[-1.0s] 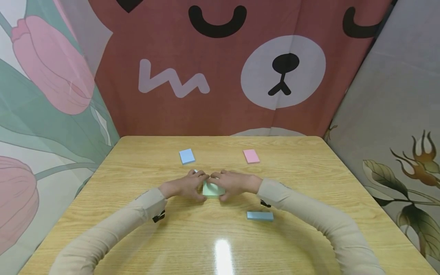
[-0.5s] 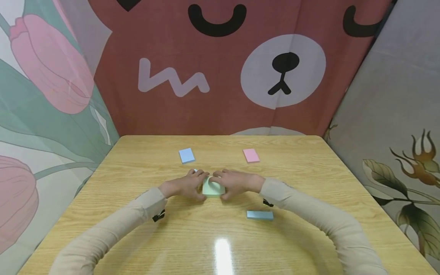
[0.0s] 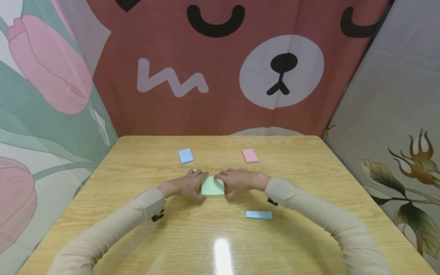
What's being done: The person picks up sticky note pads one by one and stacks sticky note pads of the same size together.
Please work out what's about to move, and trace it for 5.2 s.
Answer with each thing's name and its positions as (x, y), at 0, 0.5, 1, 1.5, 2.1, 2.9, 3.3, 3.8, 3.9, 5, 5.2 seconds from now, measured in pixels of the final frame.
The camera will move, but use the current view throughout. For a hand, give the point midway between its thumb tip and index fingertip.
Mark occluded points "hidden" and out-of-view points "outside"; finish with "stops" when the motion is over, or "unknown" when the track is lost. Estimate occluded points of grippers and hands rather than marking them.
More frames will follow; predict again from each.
left hand: (209, 185) (210, 185) (211, 183) (210, 179) (209, 174) (206, 173) (204, 171) (199, 167) (198, 166) (189, 158) (188, 157)
right hand: (221, 188) (228, 184) (231, 182) (232, 178) (232, 174) (234, 171) (237, 168) (240, 165) (241, 164) (246, 158) (247, 159)

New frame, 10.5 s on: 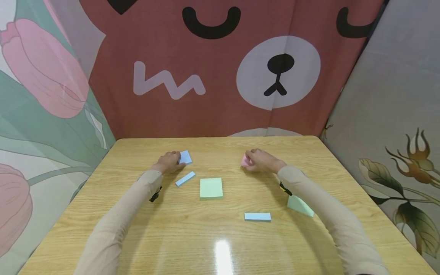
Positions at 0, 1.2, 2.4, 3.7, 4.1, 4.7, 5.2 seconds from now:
pink rectangular sticky note pad: (247, 161) (244, 169) (239, 177) (236, 187) stops
right hand: (248, 165) (245, 173) (240, 181) (234, 190) (234, 190) (238, 190) (241, 189)

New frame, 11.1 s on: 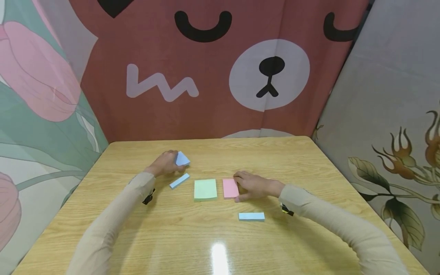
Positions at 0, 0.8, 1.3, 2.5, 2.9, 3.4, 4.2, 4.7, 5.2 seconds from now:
wide blue rectangular sticky note pad: (181, 160) (191, 159) (200, 162) (214, 169) (218, 171) (224, 175) (230, 182) (230, 184) (231, 186)
left hand: (183, 162) (194, 161) (201, 162) (216, 170) (220, 172) (226, 177) (233, 186) (234, 187) (235, 188)

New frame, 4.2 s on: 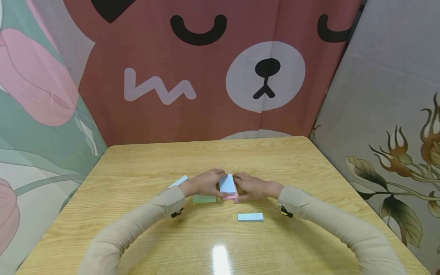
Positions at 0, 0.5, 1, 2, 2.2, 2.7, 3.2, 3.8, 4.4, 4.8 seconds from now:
left hand: (231, 187) (232, 188) (233, 189) (233, 190) (233, 190) (233, 190) (230, 180) (213, 171) (218, 179) (228, 188)

